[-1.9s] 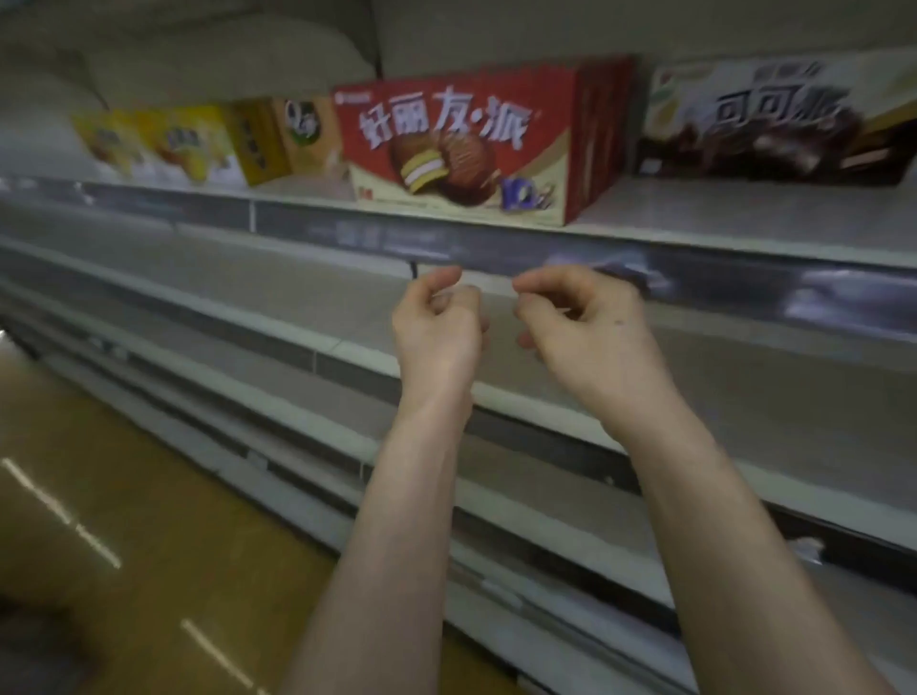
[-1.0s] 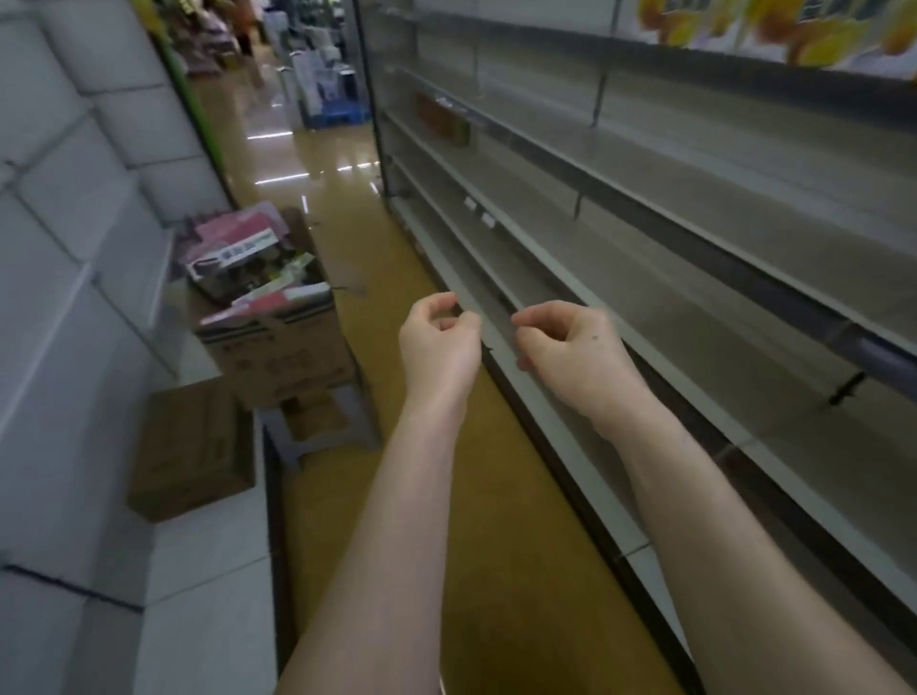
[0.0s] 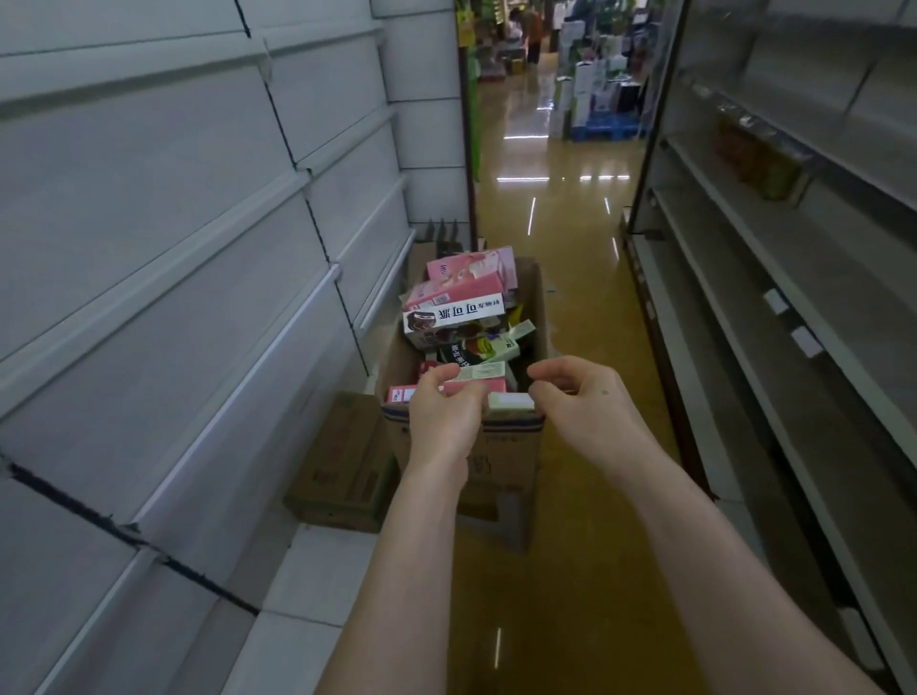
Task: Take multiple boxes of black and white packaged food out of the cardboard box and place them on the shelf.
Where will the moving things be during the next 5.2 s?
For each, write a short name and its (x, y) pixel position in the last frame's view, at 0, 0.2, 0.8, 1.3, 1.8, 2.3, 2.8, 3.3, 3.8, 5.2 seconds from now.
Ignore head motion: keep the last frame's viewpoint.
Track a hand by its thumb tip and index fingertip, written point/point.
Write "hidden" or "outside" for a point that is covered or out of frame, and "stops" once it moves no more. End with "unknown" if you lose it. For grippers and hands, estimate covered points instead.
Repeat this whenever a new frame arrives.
black and white cocoa pie box: (454, 318) (454, 318) (454, 315) (460, 337) (475, 326) (517, 335) (608, 345) outside hidden hidden
left hand: (485, 378)/(461, 358) (462, 339)/(442, 326) (416, 310)/(417, 302) (430, 335)/(422, 308) (439, 318)/(433, 297) (481, 290)/(467, 287) (575, 280)/(562, 290) outside unknown
right hand: (534, 377)/(523, 361) (512, 332)/(506, 320) (477, 308)/(489, 282) (480, 317)/(482, 292) (490, 305)/(494, 286) (533, 280)/(560, 278) (647, 300)/(660, 313) outside unknown

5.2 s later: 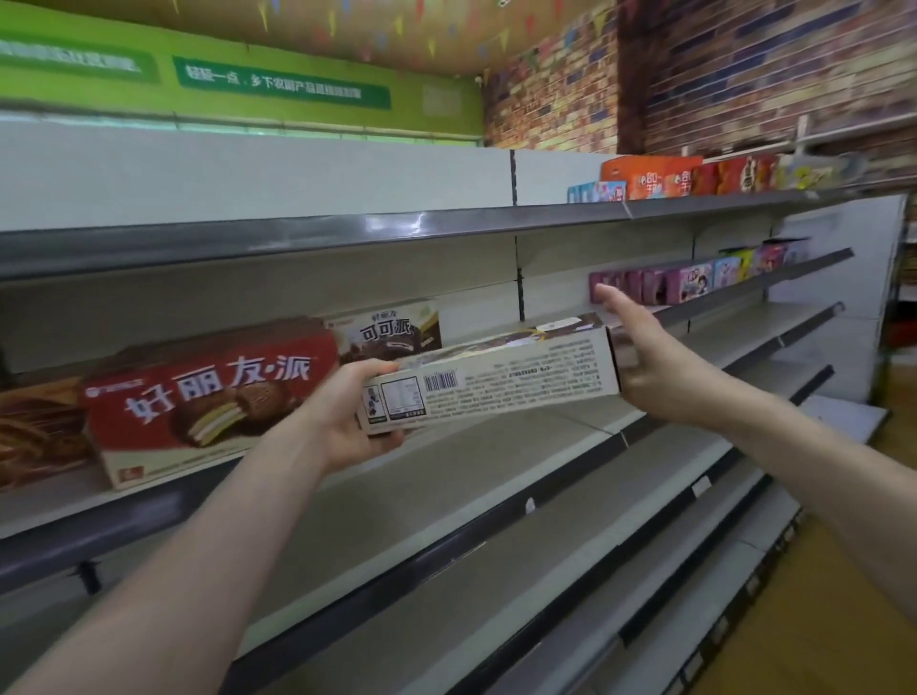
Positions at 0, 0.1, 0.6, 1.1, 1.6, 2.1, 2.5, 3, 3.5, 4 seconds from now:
black and white cocoa pie box: (490, 375) (511, 367) (545, 346) (486, 327) (433, 320) (425, 308) (415, 339) (404, 335) (402, 334) (435, 325)
left hand: (400, 372)/(425, 383) (430, 364)/(454, 380) (479, 341)/(468, 352) (440, 320)/(452, 333) (393, 299)/(414, 304) (381, 314)/(376, 320) (385, 359)/(353, 353) (374, 355)/(329, 307) (367, 343)/(357, 307) (374, 333)/(370, 325)
right hand: (597, 383)/(588, 284) (598, 381)/(584, 288) (602, 316)/(590, 323) (494, 306)/(489, 319) (447, 302)/(441, 318) (461, 285)/(460, 287) (457, 327)/(446, 308) (441, 335)/(438, 327) (423, 333)/(402, 317) (407, 328)/(395, 321)

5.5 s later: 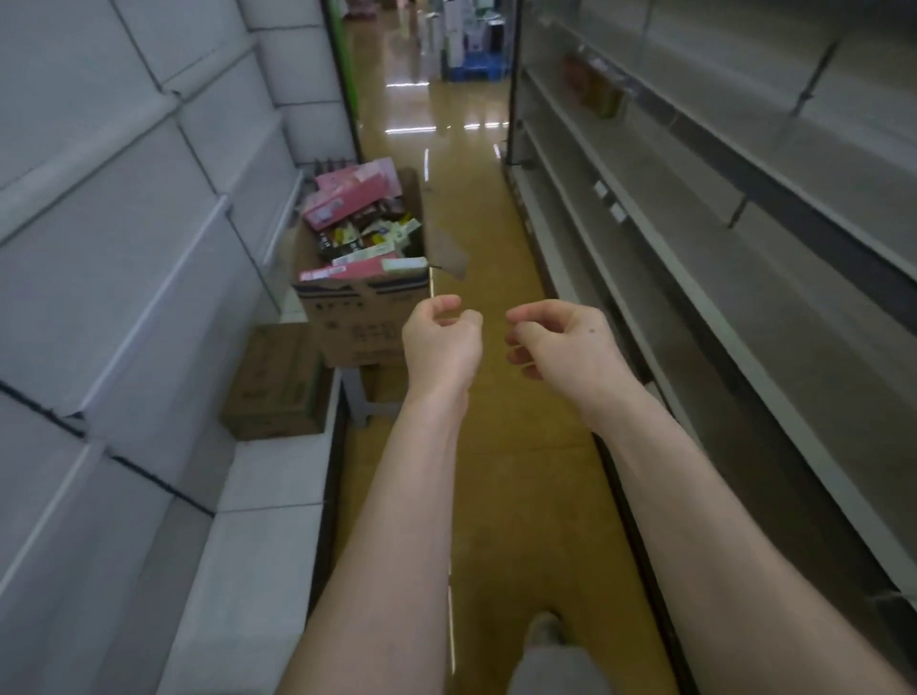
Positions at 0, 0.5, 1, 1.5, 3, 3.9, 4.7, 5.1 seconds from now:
black and white cocoa pie box: hidden (375, 200) (375, 200) hidden (372, 213) (339, 207) (378, 223) (429, 200)
pink strawberry pie box: (348, 196) (348, 196) (348, 196) (348, 196) (390, 172) (376, 189) (375, 199) (375, 199)
left hand: (472, 311)/(460, 292) (426, 209)/(414, 204) (366, 199)/(357, 199) (333, 186)/(331, 191) (358, 199)/(362, 216) (321, 194)/(328, 201) (339, 202)/(345, 207) (387, 169)/(393, 176)
right hand: (518, 320)/(503, 314) (452, 198)/(442, 192) (414, 179)/(407, 177) (370, 159)/(375, 160) (406, 152)/(404, 164) (398, 154)/(383, 169) (404, 194)/(409, 205) (461, 176)/(453, 183)

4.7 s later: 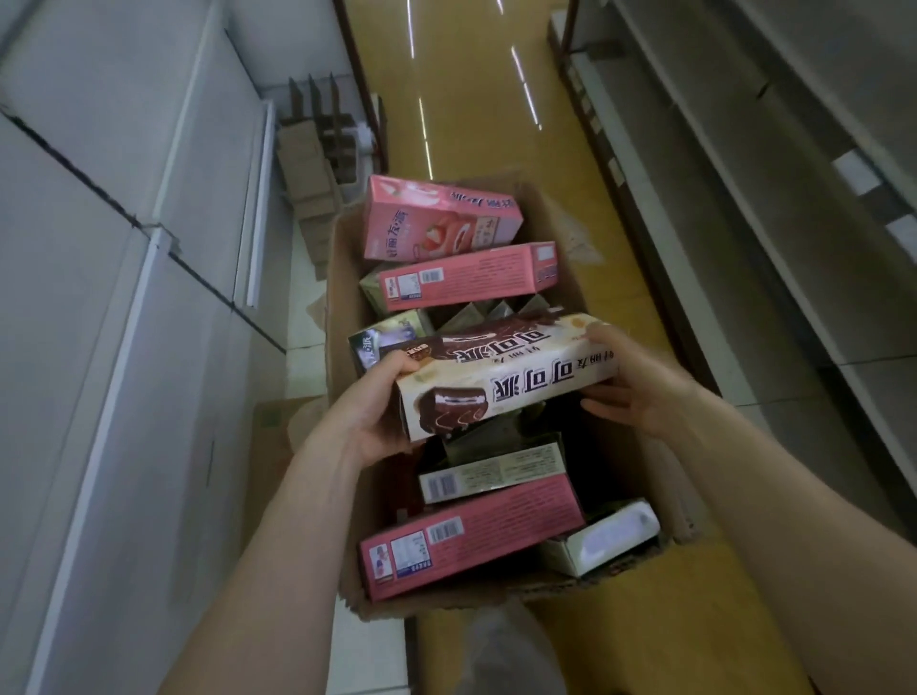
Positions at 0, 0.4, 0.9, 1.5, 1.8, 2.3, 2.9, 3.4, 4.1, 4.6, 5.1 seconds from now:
black and white cocoa pie box: (502, 373) (705, 396) hidden hidden hidden hidden hidden hidden hidden hidden hidden
left hand: (427, 371)/(440, 376) (593, 348)/(583, 332) outside unknown
right hand: (580, 332)/(585, 350) (845, 388)/(819, 412) unknown

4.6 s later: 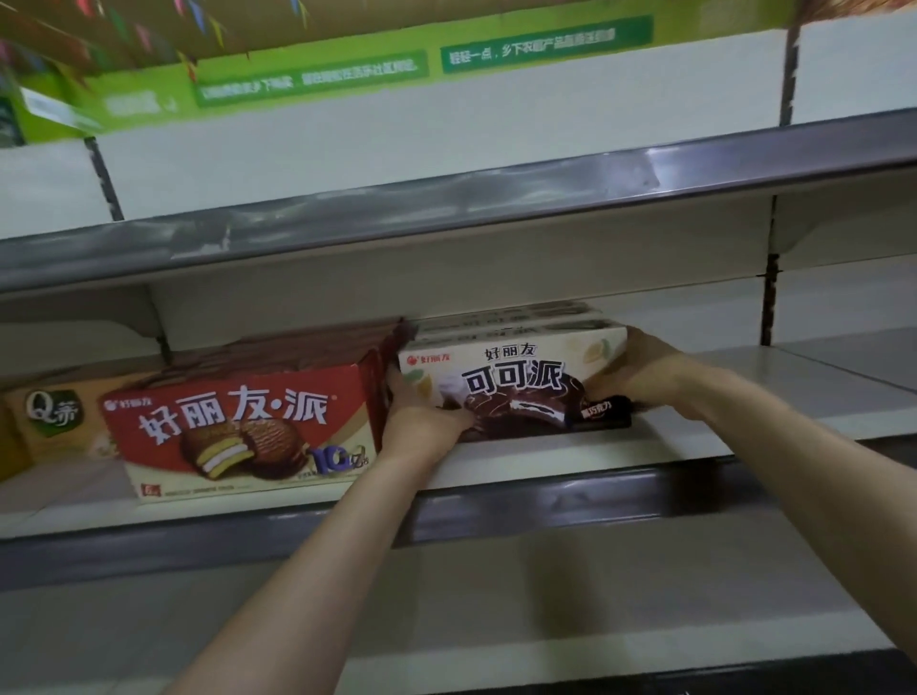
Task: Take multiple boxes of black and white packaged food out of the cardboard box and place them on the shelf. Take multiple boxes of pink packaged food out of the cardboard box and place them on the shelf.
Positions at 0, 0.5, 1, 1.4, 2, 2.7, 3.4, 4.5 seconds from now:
black and white cocoa pie box: (516, 381) (519, 375) (516, 373) (505, 398) hidden hidden hidden hidden
left hand: (475, 415)/(406, 366) (463, 401)/(428, 327) (465, 383)/(457, 318) (316, 433)/(317, 414) outside unknown
right hand: (583, 397)/(581, 360) (586, 387)/(608, 321) (521, 390)/(507, 349) (334, 427)/(320, 417) outside unknown

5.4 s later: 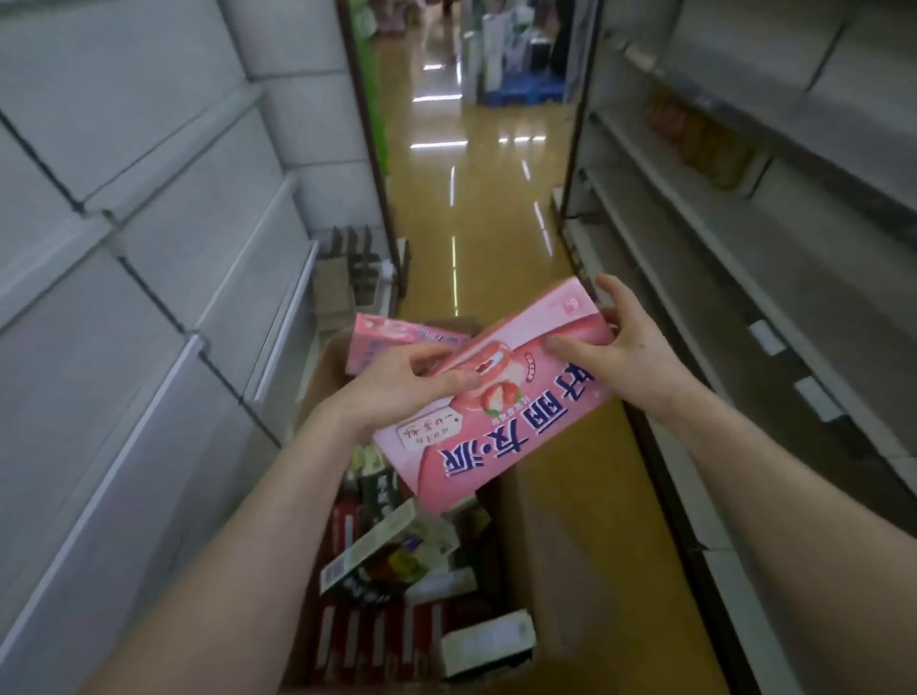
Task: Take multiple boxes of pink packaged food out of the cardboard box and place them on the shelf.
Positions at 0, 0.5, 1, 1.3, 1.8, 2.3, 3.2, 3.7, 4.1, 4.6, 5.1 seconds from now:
pink strawberry pie box: (494, 397) (806, 249) outside outside outside outside outside outside outside hidden hidden
left hand: (481, 380)/(467, 354) (759, 230)/(729, 284) outside outside outside outside outside outside outside outside outside
right hand: (546, 342)/(593, 268) (770, 265)/(780, 254) outside outside outside unknown

